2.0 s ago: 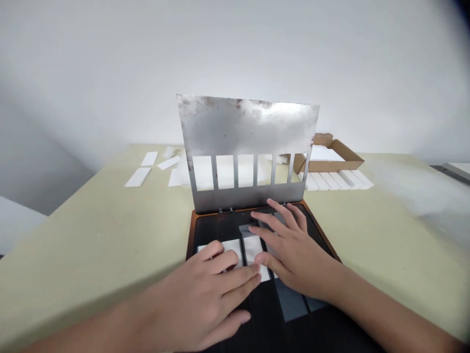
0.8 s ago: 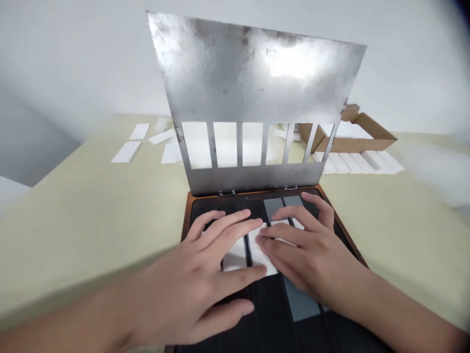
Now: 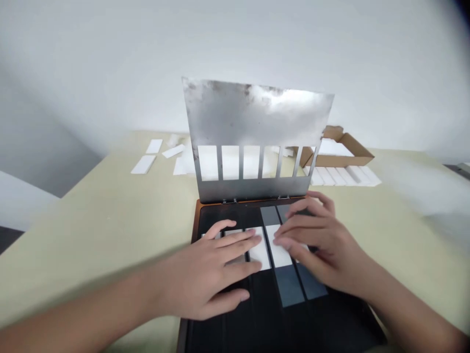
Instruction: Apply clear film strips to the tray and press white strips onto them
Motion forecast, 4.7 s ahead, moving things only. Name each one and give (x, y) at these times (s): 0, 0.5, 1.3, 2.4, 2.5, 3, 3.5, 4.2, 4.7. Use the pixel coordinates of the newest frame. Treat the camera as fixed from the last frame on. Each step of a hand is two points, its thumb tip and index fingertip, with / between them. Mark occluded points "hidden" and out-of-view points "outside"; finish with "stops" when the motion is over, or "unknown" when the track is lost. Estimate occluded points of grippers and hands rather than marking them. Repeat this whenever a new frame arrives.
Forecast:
clear film strip: (280, 252) (280, 252) (280, 252) (280, 240) stops
left hand: (247, 290)/(264, 268) (272, 261)/(278, 255) (276, 266)/(283, 250) (280, 286)/(284, 255) (279, 283)/(281, 253) (269, 280)/(276, 263) (277, 289)/(285, 266) (279, 283)/(286, 265) (282, 288)/(289, 259)
right hand: (283, 241)/(282, 251) (304, 231)/(294, 223) (290, 292)/(276, 234) (285, 268)/(273, 222) (282, 268)/(272, 222) (278, 248)/(272, 224) (281, 241)/(271, 226) (281, 246)/(270, 226) (283, 237)/(267, 223)

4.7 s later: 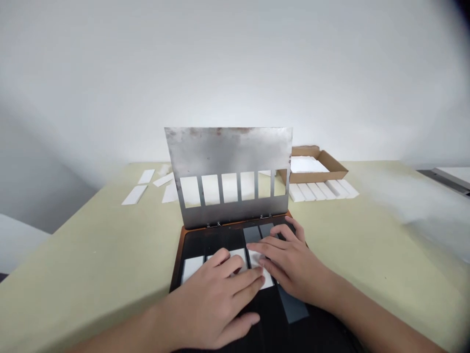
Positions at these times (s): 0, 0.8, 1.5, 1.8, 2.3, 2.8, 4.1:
left hand: (261, 315)/(267, 282) (258, 309)/(264, 281) (253, 306)/(267, 279) (257, 310)/(268, 284) (272, 279)/(281, 271) (281, 310)/(285, 289) (284, 323)/(287, 295)
right hand: (263, 259)/(247, 246) (263, 254)/(255, 252) (266, 263)/(260, 263) (289, 249)/(282, 256) (295, 251)/(285, 235) (293, 283)/(278, 242) (291, 279)/(279, 251)

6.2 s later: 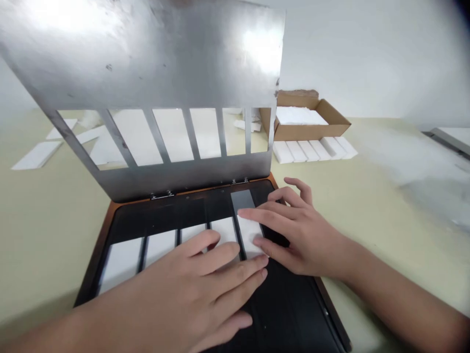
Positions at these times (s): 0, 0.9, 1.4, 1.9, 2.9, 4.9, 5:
left hand: (252, 318)/(266, 274) (238, 284)/(250, 252) (250, 312)/(271, 279) (252, 294)/(267, 256) (251, 298)/(258, 258) unknown
right hand: (258, 239)/(243, 217) (254, 259)/(244, 217) (254, 242)/(243, 220) (265, 229)/(244, 220) (258, 233)/(241, 223) (259, 224)/(250, 233) (257, 227)/(250, 232)

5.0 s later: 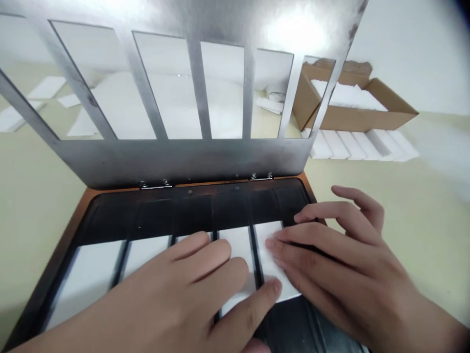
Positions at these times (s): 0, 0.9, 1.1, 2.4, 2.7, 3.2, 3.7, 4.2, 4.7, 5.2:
left hand: (261, 334)/(273, 288) (262, 334)/(278, 281) (265, 339)/(279, 288) (258, 336)/(282, 290) (263, 342)/(283, 287) (270, 352)/(282, 287) (263, 345)/(278, 287) (263, 352)/(278, 289) (263, 348)/(276, 292) (253, 329)/(276, 284)
right hand: (288, 249)/(275, 255) (321, 291)/(319, 320) (302, 272)/(292, 247) (315, 242)/(286, 230) (317, 240)/(289, 232) (308, 243)/(285, 234) (297, 247)/(282, 251) (284, 263)/(277, 232) (291, 256)/(272, 252) (293, 262)/(273, 255)

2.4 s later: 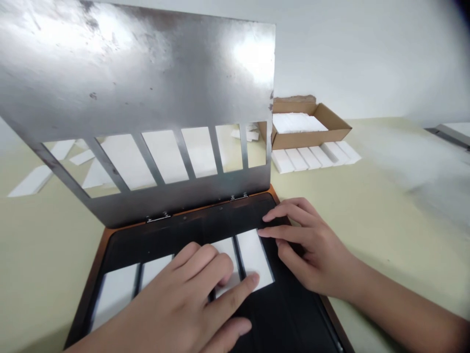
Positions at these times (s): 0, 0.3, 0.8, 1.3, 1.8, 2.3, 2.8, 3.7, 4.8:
left hand: (242, 313)/(259, 280) (245, 314)/(259, 278) (248, 318)/(259, 278) (247, 319)/(257, 279) (249, 327)/(259, 281) (248, 323)/(256, 283) (241, 311)/(255, 276) (244, 311)/(258, 274) (252, 321)/(257, 277)
right hand: (283, 241)/(261, 236) (283, 239)/(262, 236) (277, 243)/(259, 239) (269, 247)/(259, 252) (258, 260)/(250, 238) (263, 254)/(249, 253) (264, 258)/(250, 255) (263, 258)/(250, 257) (284, 266)/(276, 276)

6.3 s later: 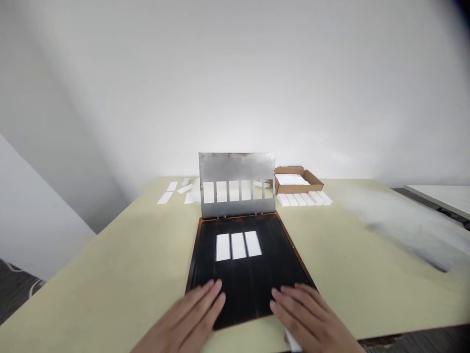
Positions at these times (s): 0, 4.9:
left hand: (202, 319)/(230, 298) (256, 323)/(275, 302)

